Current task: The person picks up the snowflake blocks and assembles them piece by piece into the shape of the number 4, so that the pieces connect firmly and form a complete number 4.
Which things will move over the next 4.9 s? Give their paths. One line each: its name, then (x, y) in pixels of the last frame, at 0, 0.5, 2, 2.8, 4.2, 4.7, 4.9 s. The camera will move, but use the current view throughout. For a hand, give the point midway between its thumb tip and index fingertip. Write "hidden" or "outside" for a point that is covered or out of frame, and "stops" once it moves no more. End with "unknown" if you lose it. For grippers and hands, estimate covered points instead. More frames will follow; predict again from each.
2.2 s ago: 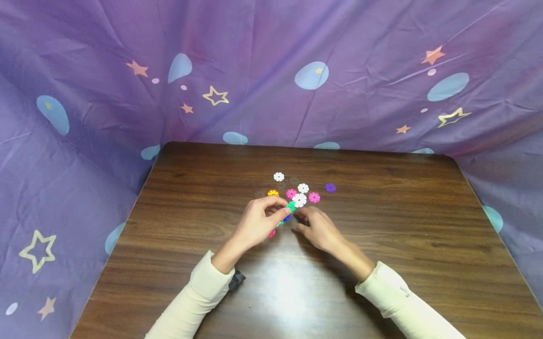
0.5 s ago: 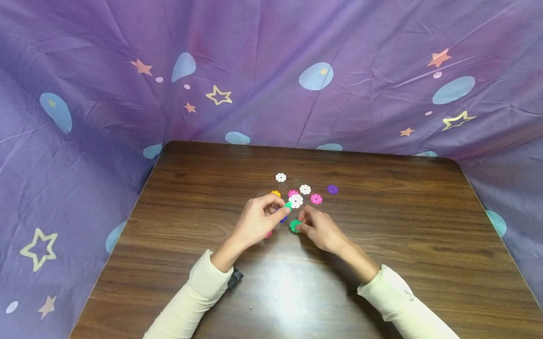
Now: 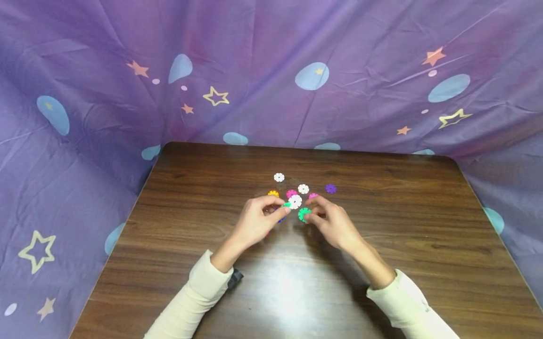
multicolored snowflake block assembly: (288, 204) (289, 205) (291, 208) (291, 206) (283, 202) (282, 195) (282, 194)
green snowflake block: (305, 215) (311, 203) (309, 199) (309, 199) (302, 209) stops
left hand: (296, 207) (297, 207) (301, 210) (299, 208) (294, 201) (297, 221) (298, 214)
right hand: (311, 210) (318, 200) (318, 197) (317, 198) (311, 209) (310, 209) (307, 211)

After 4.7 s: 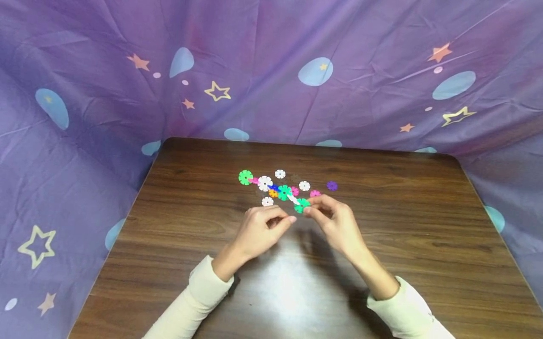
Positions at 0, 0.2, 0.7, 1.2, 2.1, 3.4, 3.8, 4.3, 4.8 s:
multicolored snowflake block assembly: (284, 192) (284, 191) (278, 187) (269, 182) (264, 178) (269, 180) stops
green snowflake block: (302, 205) (300, 205) (285, 201) (274, 196) (273, 192) (278, 195) stops
white snowflake block: (267, 202) (267, 202) (267, 202) (267, 202) (267, 202) (278, 213) (288, 215) (300, 204) (305, 193)
left hand: (299, 219) (300, 211) (289, 202) (277, 197) (276, 194) (281, 196) stops
right hand: (312, 207) (309, 209) (307, 208) (316, 200) (282, 203) (285, 213) (294, 213) (306, 204) (310, 192)

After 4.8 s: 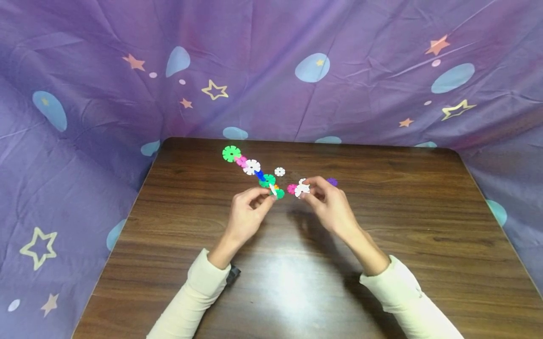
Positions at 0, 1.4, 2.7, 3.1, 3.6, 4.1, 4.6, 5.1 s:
white snowflake block: (302, 190) (290, 186) (283, 188) (282, 187) (282, 186) (281, 186) (283, 187) (285, 188)
right hand: (309, 189) (301, 184) (311, 181) (325, 195) (328, 197) (321, 189) stops

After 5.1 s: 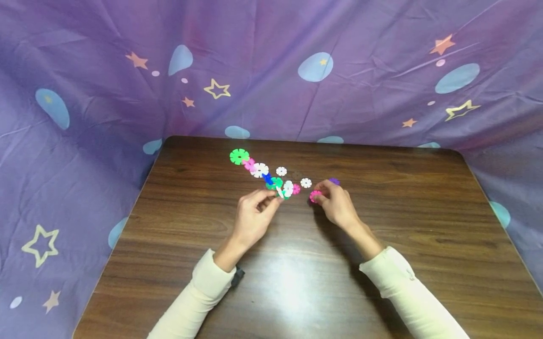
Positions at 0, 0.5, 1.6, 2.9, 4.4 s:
pink snowflake block: (316, 196) (314, 190) (309, 184) (294, 182) (287, 179)
right hand: (321, 192) (321, 187) (316, 181) (306, 181) (345, 190)

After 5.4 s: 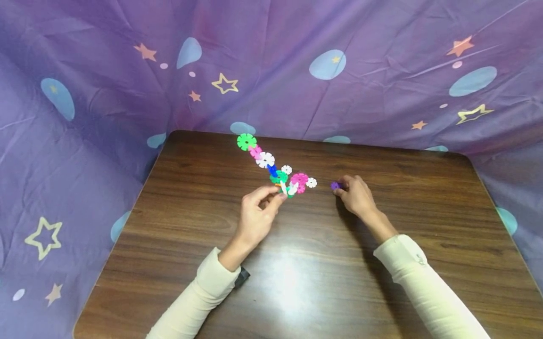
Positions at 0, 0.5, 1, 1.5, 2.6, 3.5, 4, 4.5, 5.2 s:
multicolored snowflake block assembly: (279, 177) (283, 179) (284, 180) (285, 180) (286, 182) (287, 185) (284, 185) (283, 187) (272, 186)
purple snowflake block: (336, 186) (324, 200) (321, 196) (321, 186) (324, 175) (314, 174) (311, 175) (311, 177) (297, 176)
right hand: (342, 186) (334, 197) (330, 188) (328, 184) (332, 173) (322, 175) (318, 175) (320, 176) (334, 188)

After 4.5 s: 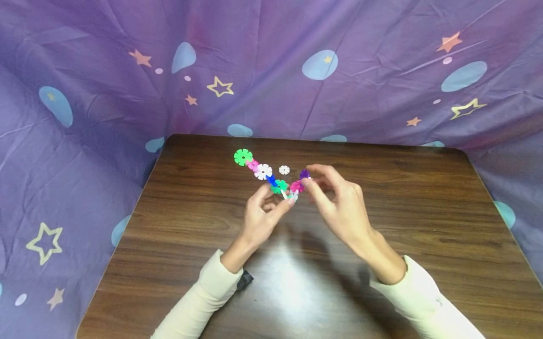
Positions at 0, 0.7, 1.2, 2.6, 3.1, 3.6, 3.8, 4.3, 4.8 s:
white snowflake block: (293, 196) (284, 195) (287, 195) (289, 201) (286, 202) stops
purple snowflake block: (305, 175) (292, 175) (294, 176) (297, 182) (295, 183) stops
white snowflake block: (309, 181) (309, 181) (309, 181) (312, 192) (315, 192) (325, 181) (327, 177) (331, 173) (326, 172)
right hand: (315, 175) (331, 187) (320, 181) (320, 190) (324, 191) (329, 179) (331, 175) (335, 170) (331, 168)

